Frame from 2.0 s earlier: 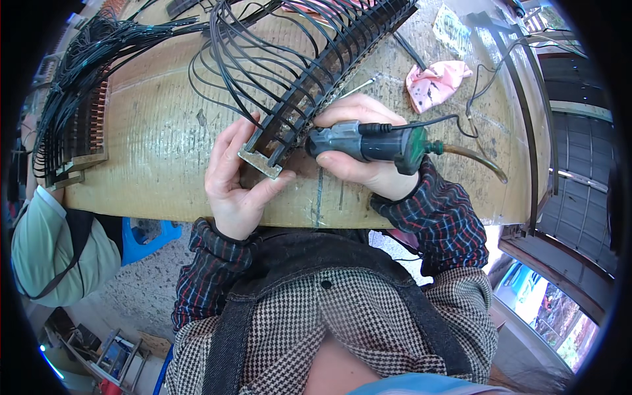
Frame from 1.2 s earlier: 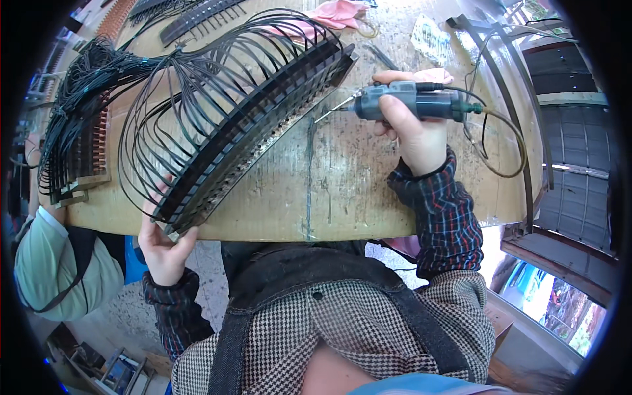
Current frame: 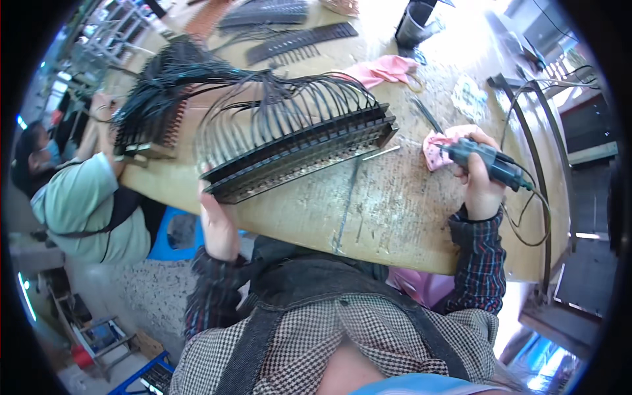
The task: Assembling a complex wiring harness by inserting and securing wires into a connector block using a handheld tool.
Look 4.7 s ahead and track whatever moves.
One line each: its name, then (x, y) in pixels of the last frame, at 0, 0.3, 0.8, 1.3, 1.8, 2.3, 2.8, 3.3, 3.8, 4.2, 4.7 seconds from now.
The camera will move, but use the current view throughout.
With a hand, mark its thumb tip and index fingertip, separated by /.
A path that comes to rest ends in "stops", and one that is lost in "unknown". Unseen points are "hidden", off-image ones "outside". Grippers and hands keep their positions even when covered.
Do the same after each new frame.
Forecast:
long connector block with black wires: (299, 148) (290, 130) (244, 159) (289, 155) (308, 132) (294, 156) (298, 158) (296, 164) (298, 165) (299, 161) (299, 159)
corded gray-green electric screwdriver: (484, 162) (493, 158) (502, 157) (499, 161) (489, 151) (419, 116) (408, 126) (404, 126) stops
left hand: (199, 192)/(219, 165) (177, 150)/(194, 129) (218, 36)/(235, 39) (377, 54)/(374, 63) (397, 219)/(396, 207) (220, 42)/(254, 47) (249, 66)/(249, 70) (240, 78)/(240, 82) (261, 76)/(266, 88) (266, 69)/(276, 82) (267, 62)/(284, 77)
right hand: (470, 154)/(473, 134) (476, 148)/(479, 131) (488, 143)/(491, 127) (484, 149)/(487, 135) (469, 141)/(470, 126) (397, 110)/(395, 99) (381, 121)/(388, 106) (376, 124)/(382, 110) (378, 125)/(384, 111) (373, 124)/(379, 110) (373, 127)/(378, 110)

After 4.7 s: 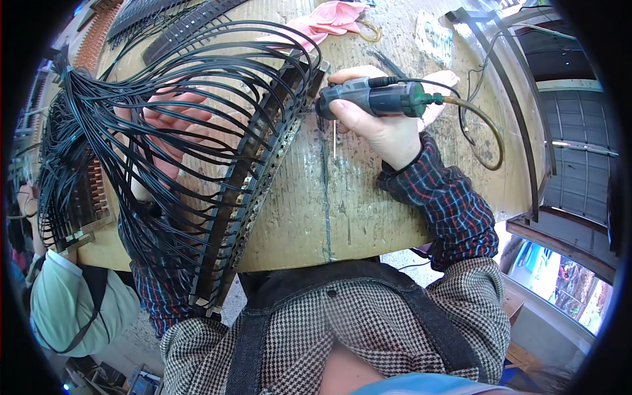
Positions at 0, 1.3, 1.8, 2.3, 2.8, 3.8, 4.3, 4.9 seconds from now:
corded gray-green electric screwdriver: (371, 100) (366, 101) (370, 103) (362, 108) (362, 109) (362, 113) stops
left hand: (170, 63)/(198, 71) (136, 85)/(169, 76) (130, 102)/(155, 92) (124, 105)/(159, 92) (119, 109)/(165, 94) (117, 105)/(182, 85) unknown
right hand: (334, 107)/(334, 80) (330, 109)/(330, 85) (334, 112)/(335, 86) (322, 123)/(324, 95) (327, 119)/(326, 90) (323, 128)/(322, 99) (316, 133)/(316, 108) (324, 127)/(323, 97)

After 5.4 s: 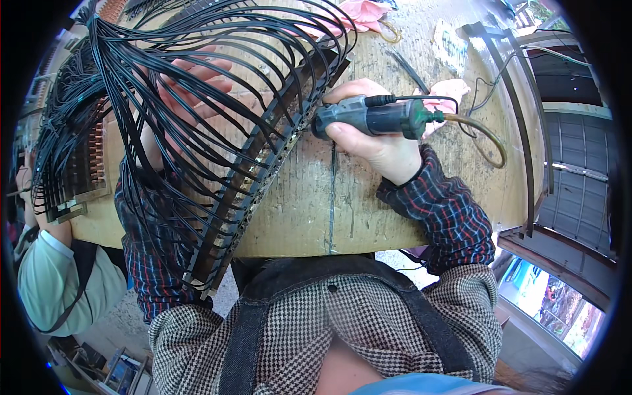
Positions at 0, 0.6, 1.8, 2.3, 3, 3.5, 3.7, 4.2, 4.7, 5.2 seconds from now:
long connector block with black wires: (257, 154) (256, 154) (254, 155) (267, 144) (289, 132) stops
corded gray-green electric screwdriver: (369, 118) (372, 117) (362, 125) (402, 125) (396, 116) (399, 116) (400, 116) (399, 115) (397, 122) (392, 122)
left hand: (165, 67)/(214, 47) (165, 67)/(212, 49) (131, 65)/(202, 44) (242, 240)/(206, 206) (259, 233)/(224, 187) unknown
right hand: (326, 131)/(330, 105) (332, 132)/(332, 102) (320, 144)/(322, 112) (367, 129)/(365, 101) (361, 116)/(364, 95) (364, 118)/(366, 96) (364, 117)/(367, 93) (362, 118)/(366, 94) (358, 128)/(362, 102) (353, 128)/(358, 104)

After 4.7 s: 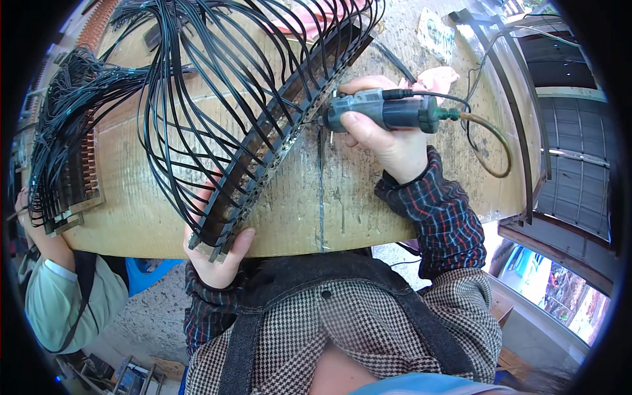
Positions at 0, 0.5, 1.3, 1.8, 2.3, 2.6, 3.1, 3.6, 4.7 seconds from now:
long connector block with black wires: (274, 128) (273, 126) (275, 124) (275, 124) (274, 123) (281, 119) (284, 118) (282, 117) (289, 106)
corded gray-green electric screwdriver: (381, 113) (376, 113) (366, 119) (373, 115) (372, 116) (381, 115) (374, 117) hidden (380, 114)
left hand: (251, 232)/(211, 189) (251, 232)/(212, 191) (252, 232)/(215, 189) (250, 233)/(213, 191) (250, 232)/(212, 189) (258, 227)/(220, 184) (261, 226)/(223, 181) (260, 227)/(222, 183) (257, 228)/(216, 184)
right hand: (341, 121)/(344, 95) (336, 121)/(341, 97) (326, 133)/(329, 105) (330, 126)/(334, 101) (330, 127)/(333, 101) (340, 124)/(343, 98) (330, 129)/(334, 102) unknown

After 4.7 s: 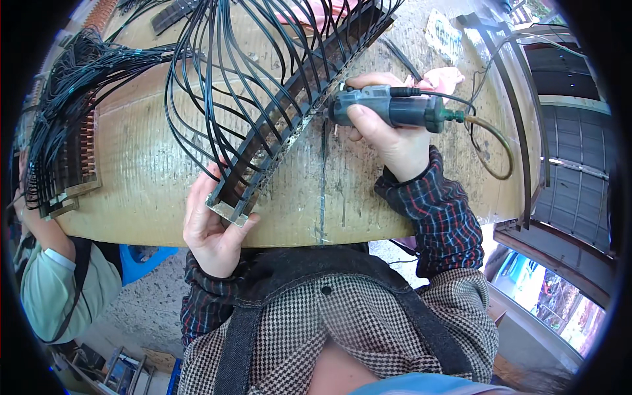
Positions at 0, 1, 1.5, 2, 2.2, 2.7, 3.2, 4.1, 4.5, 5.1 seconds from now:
long connector block with black wires: (294, 97) (294, 95) (295, 96) (295, 96) (294, 96) (300, 90) (300, 90) (299, 90) (303, 84) (304, 85)
corded gray-green electric screwdriver: (386, 110) (382, 110) (376, 115) (378, 115) (378, 115) (376, 117) (377, 119) hidden hidden (371, 128)
left hand: (256, 218)/(216, 172) (258, 216)/(218, 169) (259, 217)/(218, 170) (260, 216)/(219, 169) (259, 216)/(220, 168) (266, 211)/(225, 159) unknown
right hand: (348, 113)/(352, 88) (343, 116)/(347, 88) (336, 124)/(339, 96) unknown

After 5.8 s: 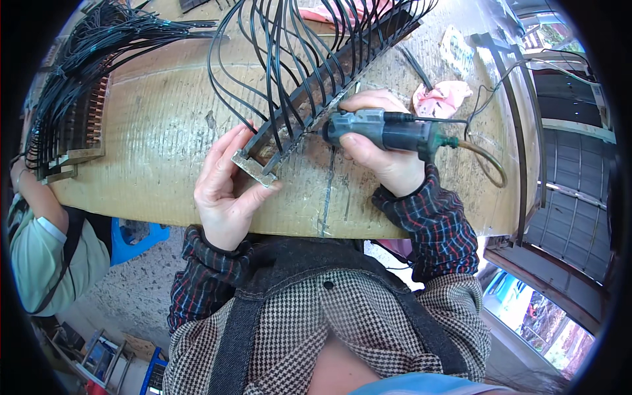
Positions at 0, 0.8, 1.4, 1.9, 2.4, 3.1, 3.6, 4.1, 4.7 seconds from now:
long connector block with black wires: (326, 79) (331, 76) (333, 76) (330, 72) (335, 71) (337, 71) (338, 71) (337, 71) (331, 73)
corded gray-green electric screwdriver: (380, 131) (384, 128) (378, 132) (380, 132) (373, 138) (378, 141) (371, 146) (373, 145) (398, 118)
left hand: (281, 187)/(249, 131) (282, 183)/(251, 126) (287, 179)/(255, 122) (286, 179)/(256, 120) (289, 179)/(260, 119) unknown
right hand: (339, 143)/(346, 110) (341, 137)/(350, 103) (335, 144)/(343, 110) (338, 143)/(345, 107) (329, 152)/(337, 115) (334, 153)/(342, 116) (327, 161)/(334, 124) (330, 160)/(335, 122) (365, 117)/(370, 93)

